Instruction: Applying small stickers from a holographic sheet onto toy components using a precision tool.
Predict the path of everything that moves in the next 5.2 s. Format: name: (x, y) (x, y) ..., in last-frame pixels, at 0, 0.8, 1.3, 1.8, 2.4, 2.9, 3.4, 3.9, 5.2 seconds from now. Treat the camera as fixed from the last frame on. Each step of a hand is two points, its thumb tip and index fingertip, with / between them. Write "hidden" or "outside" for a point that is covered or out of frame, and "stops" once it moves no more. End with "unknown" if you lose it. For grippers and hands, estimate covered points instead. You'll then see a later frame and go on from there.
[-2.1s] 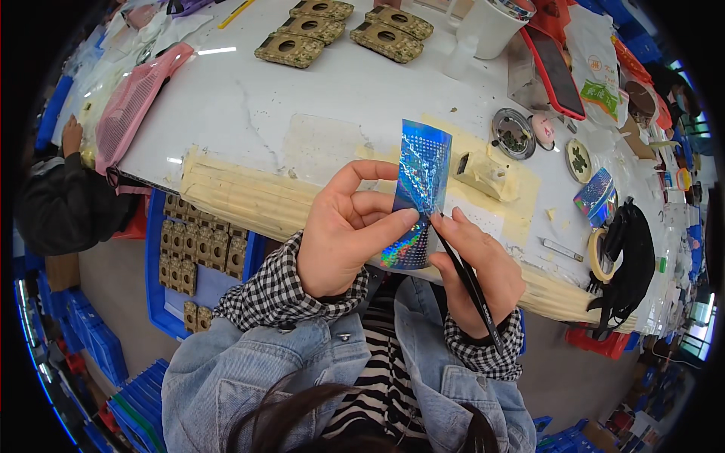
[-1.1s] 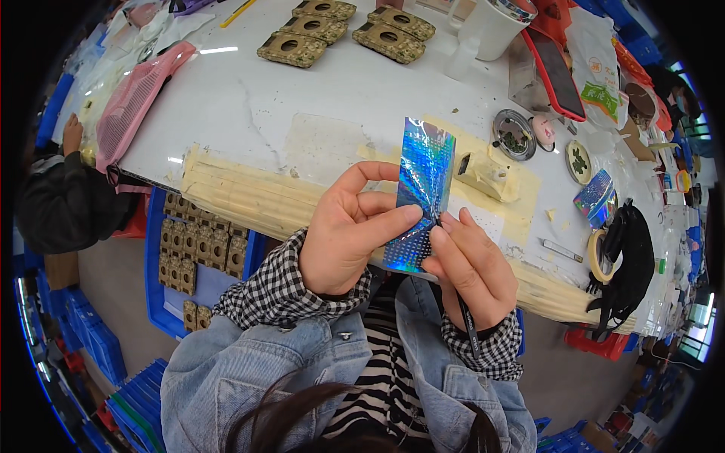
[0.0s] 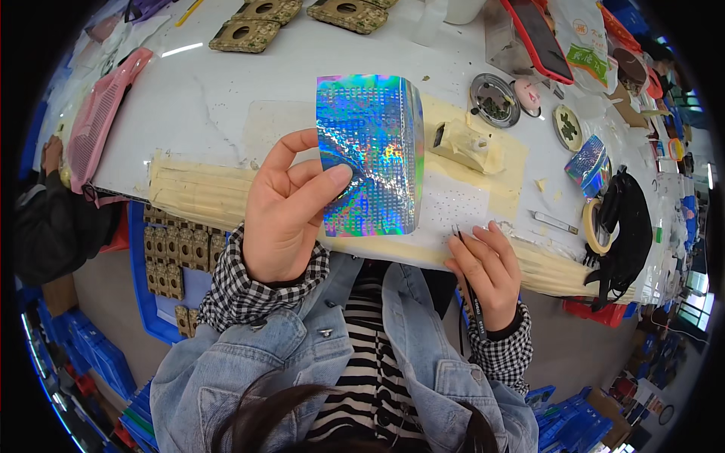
blue holographic sticker sheet: (368, 156) (380, 161) (399, 170) (396, 169) (393, 171) (391, 174) (389, 174) (388, 175) hidden
black tweezers: (470, 294) (490, 285) (455, 269) (454, 271) (444, 272) (432, 282) (442, 282) (445, 279) (448, 277)
left hand: (338, 171)/(329, 132) (351, 179)/(342, 139) (377, 199)/(365, 151) (378, 205)/(361, 150) stops
right hand: (451, 259)/(455, 240) (457, 259)/(467, 234) (403, 238)/(416, 205) (404, 236)/(418, 202) (401, 233)/(412, 202) (394, 243)/(397, 212) (395, 246)/(402, 214) (398, 248)/(405, 214) (403, 245)/(409, 211)

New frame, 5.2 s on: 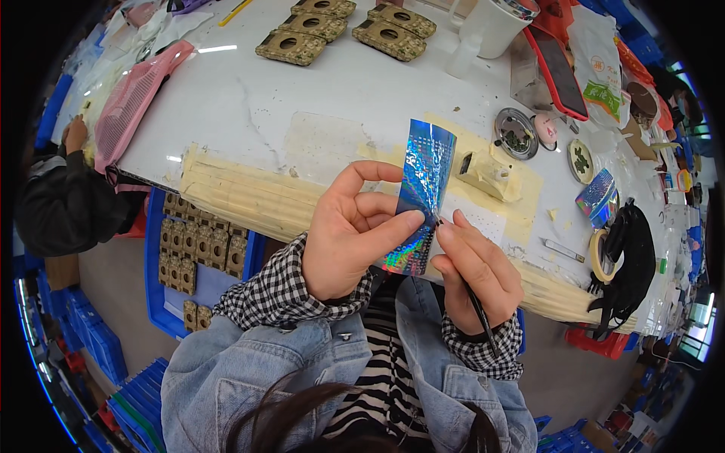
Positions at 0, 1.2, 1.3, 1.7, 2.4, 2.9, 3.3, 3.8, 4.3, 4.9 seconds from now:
blue holographic sticker sheet: hidden (417, 200) (417, 201) (420, 202) (405, 185) (382, 165) (382, 165) (385, 168) (384, 170) (405, 186)
black tweezers: (469, 290) hidden hidden (460, 296) (482, 304) (471, 310) (468, 311) (480, 307) (476, 312) (496, 304)

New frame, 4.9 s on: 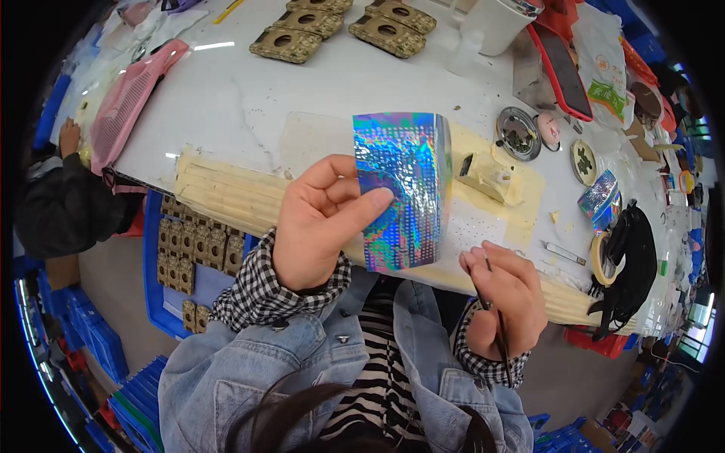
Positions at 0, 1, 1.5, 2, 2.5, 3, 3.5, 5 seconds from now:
blue holographic sticker sheet: (402, 190) (419, 207) (415, 207) (418, 205) (418, 205) (425, 204) (425, 202) (418, 201)
black tweezers: (494, 314) (467, 298) (465, 297) (472, 295) (471, 296) (483, 298) (462, 298) (464, 299)
left hand: (379, 197)/(379, 170) (408, 225)/(399, 180) (409, 226)/(396, 180) (409, 228)/(396, 179) (408, 227)/(395, 178) (404, 223)/(395, 184) (403, 218)/(395, 182) (406, 224)/(391, 174)
right hand: (470, 307)/(476, 264) (431, 264)/(446, 241) (432, 261)/(444, 240) (436, 262)/(450, 241) (433, 264)/(451, 244) (442, 270)/(463, 247) (428, 267)/(440, 251) (432, 265)/(443, 250)

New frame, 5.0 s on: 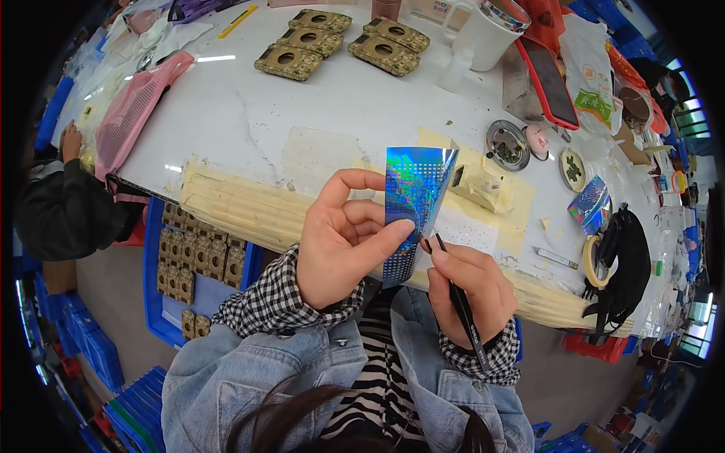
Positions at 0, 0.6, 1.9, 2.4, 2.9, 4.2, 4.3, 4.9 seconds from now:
blue holographic sticker sheet: (413, 210) (415, 211) (414, 210) (410, 210) (411, 209) (411, 210) (412, 211) (398, 194)
black tweezers: (459, 300) (458, 300) (441, 300) (439, 304) (448, 303) (450, 303) (451, 302) (482, 313)
left hand: (403, 231)/(388, 185) (402, 230)/(386, 182) (400, 219)/(391, 185) (399, 216)/(394, 184) (396, 214)/(392, 183) (398, 218)/(394, 186) (398, 218)/(393, 186) (366, 194)/(361, 164)
right hand: (427, 269)/(437, 253) (426, 268)/(436, 252) (418, 265)/(430, 242) (412, 277)/(414, 249) (422, 275)/(421, 249) (416, 274)/(422, 248) (419, 273)/(425, 249) (449, 295)/(458, 273)

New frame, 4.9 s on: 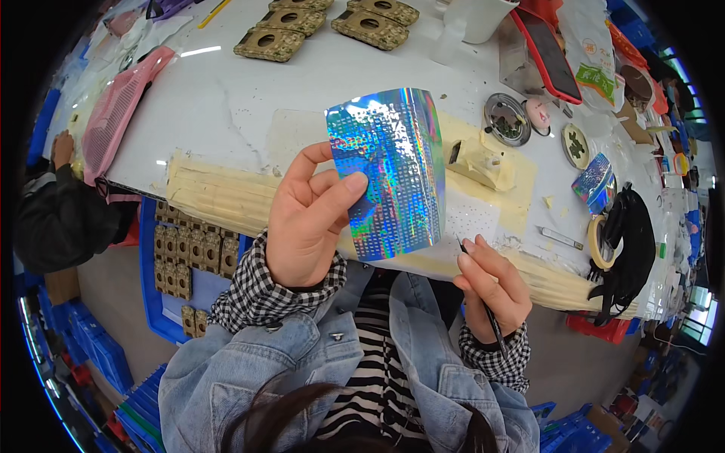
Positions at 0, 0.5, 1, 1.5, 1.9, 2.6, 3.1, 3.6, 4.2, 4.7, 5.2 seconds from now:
blue holographic sticker sheet: (390, 173) (374, 163) (377, 163) (387, 167) (417, 196) (412, 198) (411, 197) (409, 196) (416, 189) (418, 197) (417, 198)
black tweezers: (485, 300) (458, 303) (456, 306) (493, 304) (475, 290) (470, 286) (471, 285) (471, 285) (502, 284) (474, 286) (472, 286)
left hand: (354, 176)/(347, 143) (333, 162)/(327, 132) (336, 161)/(329, 131) (351, 170)/(346, 138) (393, 208)/(393, 181) (400, 216)/(394, 186) (400, 215)/(393, 185) (398, 218)/(387, 177) (386, 195)/(393, 176) (397, 201)/(400, 178) (397, 204)/(399, 174)
right hand: (449, 280)/(458, 258) (442, 277)/(442, 257) (446, 283)/(445, 265) (464, 284)/(476, 253) (423, 272)/(451, 231) (422, 261)/(447, 225) (425, 260)/(448, 226) (426, 260)/(448, 228) (454, 262)/(487, 226) (426, 262)/(452, 228) (426, 259)/(451, 226)

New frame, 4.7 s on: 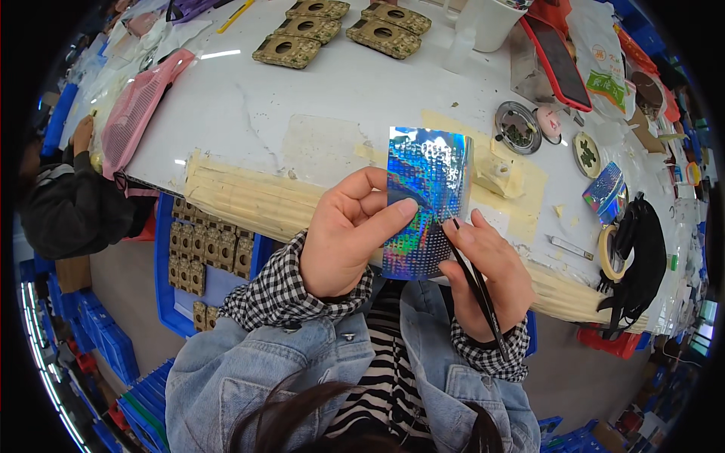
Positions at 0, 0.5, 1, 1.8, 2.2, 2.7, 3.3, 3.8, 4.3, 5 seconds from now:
blue holographic sticker sheet: (426, 202) (426, 202) (421, 206) (425, 204) (412, 190) (400, 177) (397, 181) (394, 184) (391, 187) (439, 242)
black tweezers: (478, 290) (477, 290) (473, 288) (460, 297) (497, 304) (475, 310) (496, 307) (487, 308) (505, 311) (485, 329)
left hand: (405, 205)/(410, 183) (406, 207)/(408, 179) (410, 217)/(405, 180) (410, 209)/(404, 174) (384, 191)/(379, 156) (366, 178)/(361, 146) (368, 184)/(370, 159) unknown
right hand: (433, 265)/(457, 232) (433, 263)/(457, 230) (433, 261)/(455, 229) (425, 269)/(438, 241) (456, 287)/(474, 259) (457, 281)/(466, 263) (479, 279)/(483, 270) (475, 277)/(478, 267) (490, 284)/(492, 272) (453, 299)/(469, 276)

